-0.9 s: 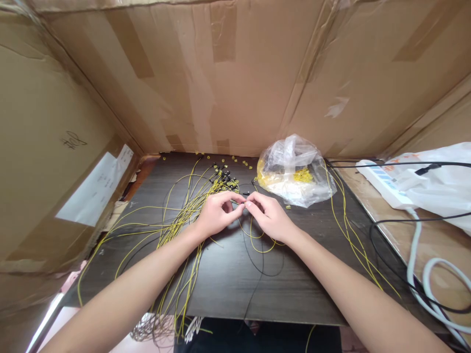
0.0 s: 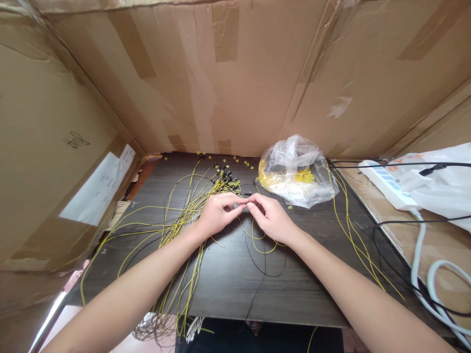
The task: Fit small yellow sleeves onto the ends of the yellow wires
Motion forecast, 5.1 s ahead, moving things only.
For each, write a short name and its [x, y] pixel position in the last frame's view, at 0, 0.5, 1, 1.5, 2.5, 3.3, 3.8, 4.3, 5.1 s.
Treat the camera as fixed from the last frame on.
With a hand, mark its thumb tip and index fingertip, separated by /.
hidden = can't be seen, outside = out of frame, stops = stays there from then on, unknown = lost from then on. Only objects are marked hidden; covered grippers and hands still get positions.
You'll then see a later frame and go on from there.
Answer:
right hand: [247, 204]/[245, 208] [248, 202]/[248, 208] [249, 200]/[250, 212] [249, 201]/[251, 210] [249, 202]/[247, 209] [249, 202]/[248, 209] [248, 197]/[254, 213] [250, 199]/[255, 215] [251, 202]/[248, 208]

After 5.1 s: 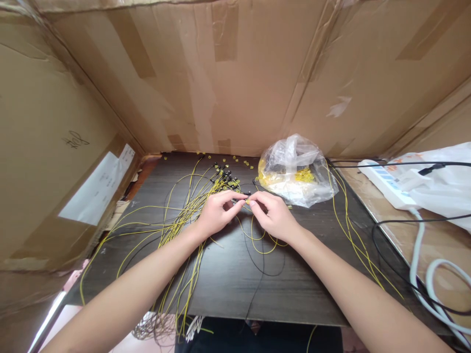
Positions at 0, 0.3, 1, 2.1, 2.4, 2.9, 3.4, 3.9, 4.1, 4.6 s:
yellow wire with black tip: [246, 199] [245, 200] [245, 201] [245, 200] [245, 200] [246, 200] [246, 199] [249, 197] [254, 180] [271, 161]
left hand: [244, 203]/[247, 199] [243, 204]/[247, 201] [242, 204]/[248, 202] [244, 205]/[246, 202] [243, 205]/[246, 202] [244, 205]/[249, 202] [245, 205]/[250, 202] [245, 205]/[249, 200] [239, 196]/[242, 196] [226, 184]/[231, 185]
right hand: [250, 202]/[248, 208] [250, 204]/[246, 208] [248, 205]/[244, 210] [249, 203]/[246, 209] [248, 204]/[245, 207] [248, 201]/[250, 212] [249, 201]/[252, 213] [255, 192]/[254, 203] [283, 171]/[275, 178] [338, 144]/[329, 150]

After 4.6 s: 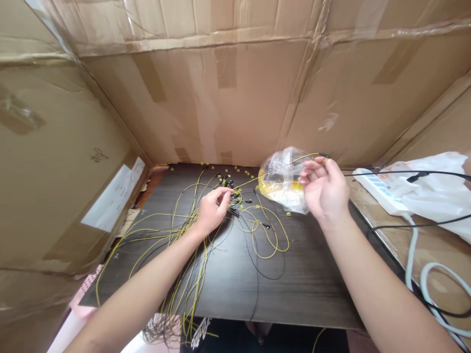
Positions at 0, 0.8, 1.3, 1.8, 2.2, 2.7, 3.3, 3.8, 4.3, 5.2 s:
yellow wire with black tip: [269, 172] [372, 137] [402, 145] [374, 228] [365, 263] [367, 269] hidden hidden hidden hidden
yellow wire with black tip: [265, 258] [265, 258] [265, 258] [265, 258] [265, 258] [265, 258] [265, 258] [265, 258] [265, 258] [255, 250]
bundle of yellow wires: [185, 227] [185, 227] [185, 227] [185, 227] [185, 227] [185, 227] [185, 227] [175, 236] [168, 236] [153, 234]
left hand: [229, 193]/[233, 193] [213, 181]/[220, 182] [226, 184]/[220, 193] outside outside outside outside unknown
right hand: [326, 157]/[319, 161] outside unknown

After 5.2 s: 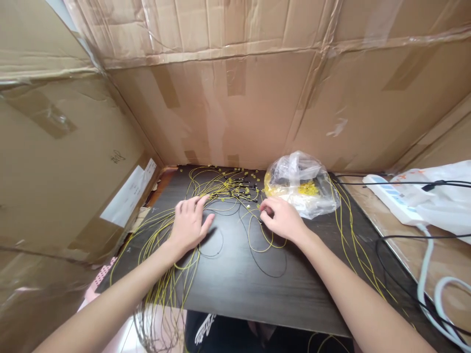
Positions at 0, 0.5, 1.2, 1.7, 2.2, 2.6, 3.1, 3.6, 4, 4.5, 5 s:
yellow wire with black tip: [259, 251] [262, 252] [260, 251] [251, 251] [272, 249] [269, 256] stops
bundle of yellow wires: [163, 230] [180, 225] stops
left hand: [212, 213]/[207, 196] [238, 204]/[234, 204] [249, 217]/[253, 215] [248, 219]/[250, 218] [244, 216]/[245, 217] [243, 212]/[243, 213] [248, 215]/[254, 212] [249, 215]/[253, 212] [245, 213]/[246, 211] [247, 214]/[248, 211] [250, 214]/[252, 212]
right hand: [265, 213]/[263, 214] [263, 219]/[262, 222] [260, 221]/[257, 220] [255, 219]/[256, 223] [271, 210]/[269, 212] [256, 214]/[258, 219] [251, 215]/[254, 212] [254, 214]/[253, 214] [270, 204]/[266, 204] [260, 209]/[256, 210] [255, 211]/[253, 217]

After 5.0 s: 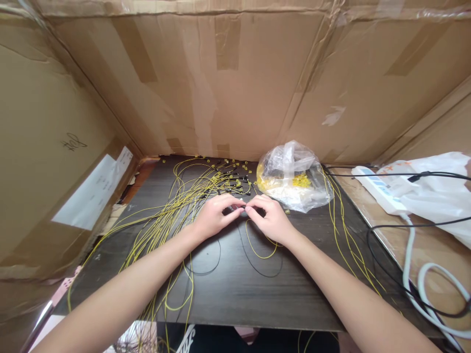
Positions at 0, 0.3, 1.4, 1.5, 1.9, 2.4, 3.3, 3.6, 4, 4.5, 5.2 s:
right hand: [248, 207]/[246, 213] [255, 200]/[251, 200] [248, 210]/[245, 207] [248, 210]/[245, 208] [245, 211]/[244, 209] [245, 211]/[243, 210] [245, 210]/[242, 211] [246, 208]/[242, 212] [245, 207]/[244, 216] [246, 208]/[244, 212] [246, 210]/[245, 216]

